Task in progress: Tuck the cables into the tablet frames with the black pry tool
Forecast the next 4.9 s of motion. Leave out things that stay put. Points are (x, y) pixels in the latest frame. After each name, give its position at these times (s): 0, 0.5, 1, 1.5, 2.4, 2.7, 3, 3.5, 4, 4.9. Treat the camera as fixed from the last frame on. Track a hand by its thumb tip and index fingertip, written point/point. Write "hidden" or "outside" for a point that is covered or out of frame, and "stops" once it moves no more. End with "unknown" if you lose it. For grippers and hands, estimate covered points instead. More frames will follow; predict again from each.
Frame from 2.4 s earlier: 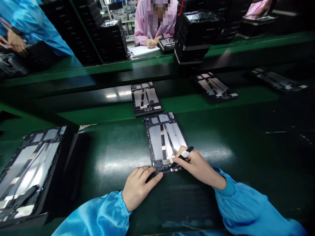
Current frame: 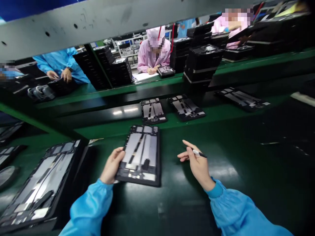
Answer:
black pry tool with white band: (197, 153) (202, 180) (167, 187) (169, 188) (176, 188) (180, 190) (187, 188) (178, 194) (179, 197) (167, 167)
open black tablet frame: (140, 155) (165, 158) (163, 155) stops
left hand: (127, 148)/(125, 148) (147, 187)/(149, 172) (154, 183)/(155, 186) (157, 188)/(157, 190) (149, 195)/(158, 187) (150, 195)/(158, 188) (150, 194)/(158, 188) (149, 193)/(157, 189) (157, 227)/(166, 222) (152, 196)/(156, 191)
right hand: (186, 147)/(181, 141) (194, 180)/(189, 170) (162, 183)/(154, 180) (161, 185)/(155, 181) (165, 184)/(158, 179) (169, 188)/(164, 185) (174, 186)/(170, 187) (168, 193)/(162, 192) (169, 202)/(171, 205) (158, 171)/(162, 173)

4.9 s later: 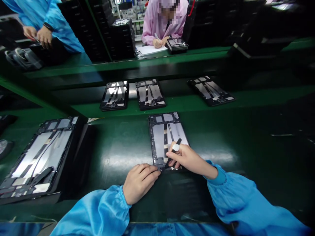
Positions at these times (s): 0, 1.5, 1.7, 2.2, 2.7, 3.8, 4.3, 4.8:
black pry tool with white band: (175, 150) (174, 150) (174, 151) (183, 154) (184, 154) (197, 148) (203, 163) (209, 177)
open black tablet frame: (168, 139) (168, 139) (168, 139) (168, 139) (168, 139) (143, 92) (135, 91) (135, 91)
open black tablet frame: (150, 94) (150, 94) (150, 94) (150, 94) (150, 94) (150, 94) (146, 98) (142, 103)
left hand: (157, 176)/(160, 172) (156, 175)/(160, 171) (155, 176)/(162, 171) (154, 175)/(162, 170) (154, 174)/(164, 169) (147, 111)/(149, 105) unknown
right hand: (164, 154)/(168, 156) (164, 155)/(168, 158) (164, 155)/(167, 158) (173, 156)/(176, 161) (174, 155)/(176, 161) (187, 143)/(180, 145) unknown

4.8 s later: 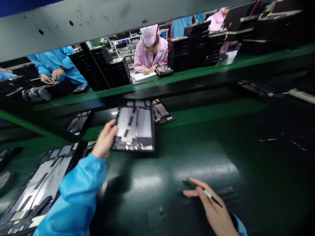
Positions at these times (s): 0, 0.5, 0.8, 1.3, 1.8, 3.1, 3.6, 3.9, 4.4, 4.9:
black pry tool with white band: (206, 193) (195, 176) (207, 175) (174, 187) (171, 188) (183, 195) (185, 194) (181, 195) (172, 207) (177, 169)
open black tablet frame: (134, 125) (165, 160) (167, 158) stops
left hand: (119, 126)/(116, 120) (151, 189)/(150, 166) (158, 193)/(154, 175) (160, 188)/(161, 188) (159, 188)/(160, 191) (153, 196)/(161, 187) (150, 197)/(159, 191) (149, 200)/(157, 192) outside/(164, 233) (153, 215)/(160, 208)
right hand: (197, 189)/(186, 181) (188, 187)/(185, 162) (192, 181)/(190, 162) (165, 184)/(159, 178) (167, 185)/(158, 177) (172, 191)/(167, 189) (174, 193)/(169, 190) (172, 194)/(168, 193) (160, 212)/(165, 215) (165, 177)/(171, 178)

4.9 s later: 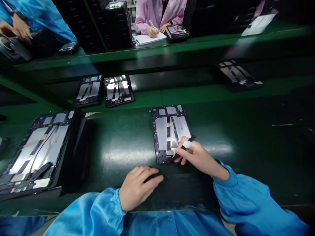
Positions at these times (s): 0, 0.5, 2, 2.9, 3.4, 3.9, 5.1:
black pry tool with white band: (186, 146) (175, 142) (186, 146) (211, 141) (192, 141) (190, 138) (205, 151)
open black tablet frame: (171, 133) (171, 133) (171, 133) (176, 116) (153, 72) stops
open black tablet frame: (119, 90) (119, 90) (119, 90) (119, 90) hidden hidden (178, 136)
left hand: (156, 183)/(163, 177) (157, 168)/(161, 164) (156, 166)/(166, 160) (174, 143)/(173, 135) unknown
right hand: (172, 152)/(177, 153) (164, 149)/(169, 149) (176, 148)/(179, 152) (198, 136)/(195, 139) (182, 140)/(179, 140) (181, 137)/(176, 136) (196, 160)/(198, 138)

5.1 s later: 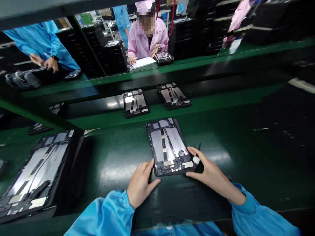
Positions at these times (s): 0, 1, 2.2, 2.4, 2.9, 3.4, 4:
black pry tool with white band: (196, 160) (175, 170) (172, 173) (172, 173) (173, 172) (186, 176) (185, 176)
left hand: (157, 178)/(154, 158) (164, 171)/(164, 171) (157, 180)/(163, 172) stops
right hand: (188, 169)/(189, 147) (168, 169)/(162, 164) (171, 171)/(160, 163) (171, 171)/(160, 162) (170, 169)/(162, 162) (177, 174)/(172, 172) (177, 175)/(171, 174)

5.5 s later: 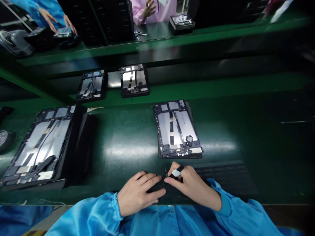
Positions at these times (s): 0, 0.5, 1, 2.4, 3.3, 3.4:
black pry tool with white band: (176, 173) (189, 137) (179, 136) (190, 140) stops
left hand: (158, 198)/(165, 191) (161, 171)/(166, 167) (161, 161)/(164, 158) (159, 161)/(167, 156) stops
right hand: (166, 178)/(169, 180) (178, 143)/(182, 145) (169, 142)/(173, 142) (180, 141)/(184, 146) stops

